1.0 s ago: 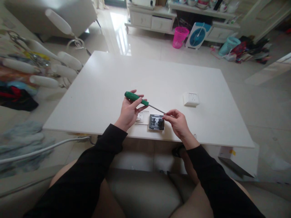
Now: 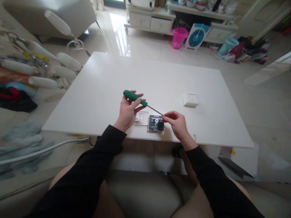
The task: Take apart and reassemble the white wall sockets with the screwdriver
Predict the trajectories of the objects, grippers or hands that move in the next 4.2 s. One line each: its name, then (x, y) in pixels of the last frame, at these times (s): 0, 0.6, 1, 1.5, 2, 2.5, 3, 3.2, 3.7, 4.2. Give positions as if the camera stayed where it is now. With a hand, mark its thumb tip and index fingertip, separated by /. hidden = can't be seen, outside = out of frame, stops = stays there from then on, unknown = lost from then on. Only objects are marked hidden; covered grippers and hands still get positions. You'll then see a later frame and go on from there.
left hand: (142, 99)/(135, 93) (146, 102)/(137, 94) (145, 102)/(136, 94) (146, 102)/(137, 93) (147, 102)/(136, 93) (147, 103)/(138, 91) (147, 102)/(137, 90) (148, 103)/(137, 90) stops
right hand: (161, 117)/(165, 116) (162, 116)/(166, 116) (162, 115)/(166, 115) (159, 119)/(164, 116) (162, 123)/(163, 116) (157, 123)/(157, 121) stops

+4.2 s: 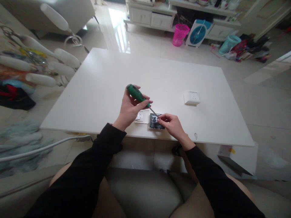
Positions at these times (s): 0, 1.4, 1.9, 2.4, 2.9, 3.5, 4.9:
green-handled screwdriver: (142, 99) (144, 99) (147, 101) (149, 101) (150, 102) (152, 103) (159, 107)
left hand: (149, 101)/(140, 87) (154, 105)/(143, 86) (156, 107)/(149, 90) (158, 108)/(150, 92) (158, 108)/(152, 92) (158, 111)/(156, 91) (165, 112)/(161, 106)
right hand: (156, 120)/(157, 121) (157, 129)/(158, 114) (154, 131)/(154, 114) (154, 131)/(153, 114) (153, 130)/(153, 114) (153, 130)/(153, 114) (153, 130)/(153, 117)

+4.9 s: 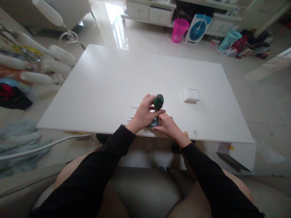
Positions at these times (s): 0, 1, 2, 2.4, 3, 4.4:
green-handled screwdriver: (158, 105) (163, 103) (161, 103) (159, 106) (162, 110) (162, 105)
left hand: (164, 110)/(160, 104) (162, 107)/(164, 103) (159, 111)/(162, 105) (163, 112)/(161, 107) (166, 116)/(159, 113) (164, 111)/(164, 110)

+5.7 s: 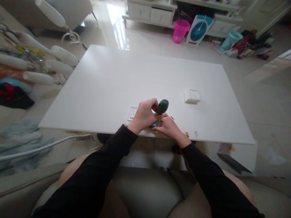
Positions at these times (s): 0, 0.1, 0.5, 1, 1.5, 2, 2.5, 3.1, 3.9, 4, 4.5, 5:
green-handled screwdriver: (162, 108) (161, 106) (160, 106) (165, 108) (164, 112) (164, 110) (161, 105) (162, 106) (159, 105) (159, 105) (158, 101) (152, 97)
left hand: (163, 114)/(157, 112) (164, 113)/(158, 111) (161, 113)/(162, 111) (164, 115)/(164, 111) (164, 117)/(160, 116) (164, 117)/(162, 111) (160, 114)/(164, 111) (162, 113)/(161, 111) (164, 112)/(162, 107) (164, 112)/(162, 108) (162, 109)/(158, 103) (158, 102)/(155, 100)
right hand: (153, 128)/(155, 122) (153, 129)/(155, 122) (153, 129)/(153, 117) (153, 129)/(153, 120) (153, 129)/(153, 120) (161, 117)/(161, 100) (155, 126)/(157, 109) (153, 130)/(154, 119) (153, 130)/(154, 117) (153, 130)/(153, 116) (153, 130)/(153, 115) (154, 129)/(156, 116)

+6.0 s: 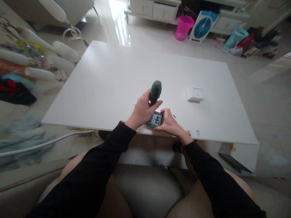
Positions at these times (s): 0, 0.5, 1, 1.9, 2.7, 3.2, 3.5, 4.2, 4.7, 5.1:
green-handled screwdriver: (155, 95) (160, 101) (161, 102) (161, 102) (161, 103) (161, 103) (164, 103) (161, 108) (166, 106) (168, 103)
left hand: (161, 101)/(158, 99) (167, 110)/(162, 106) (167, 111)/(163, 106) (167, 110)/(163, 106) (167, 110)/(163, 106) (167, 110)/(163, 106) (166, 111)/(167, 108) (169, 114)/(163, 111) (166, 114)/(165, 111) (167, 113)/(169, 111)

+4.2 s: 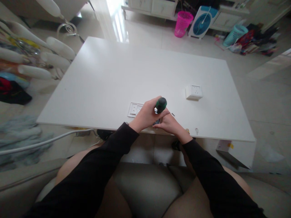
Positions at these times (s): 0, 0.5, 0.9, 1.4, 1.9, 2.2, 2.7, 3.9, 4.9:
green-handled screwdriver: (161, 106) (165, 104) (167, 101) (171, 109) (170, 103) (169, 103) stops
left hand: (168, 112)/(162, 109) (165, 112)/(164, 109) (166, 111)/(168, 109) (168, 116)/(165, 113) (164, 111)/(168, 110) (161, 111)/(166, 111) (161, 111)/(166, 111) (167, 112)/(167, 110) (165, 111)/(166, 111)

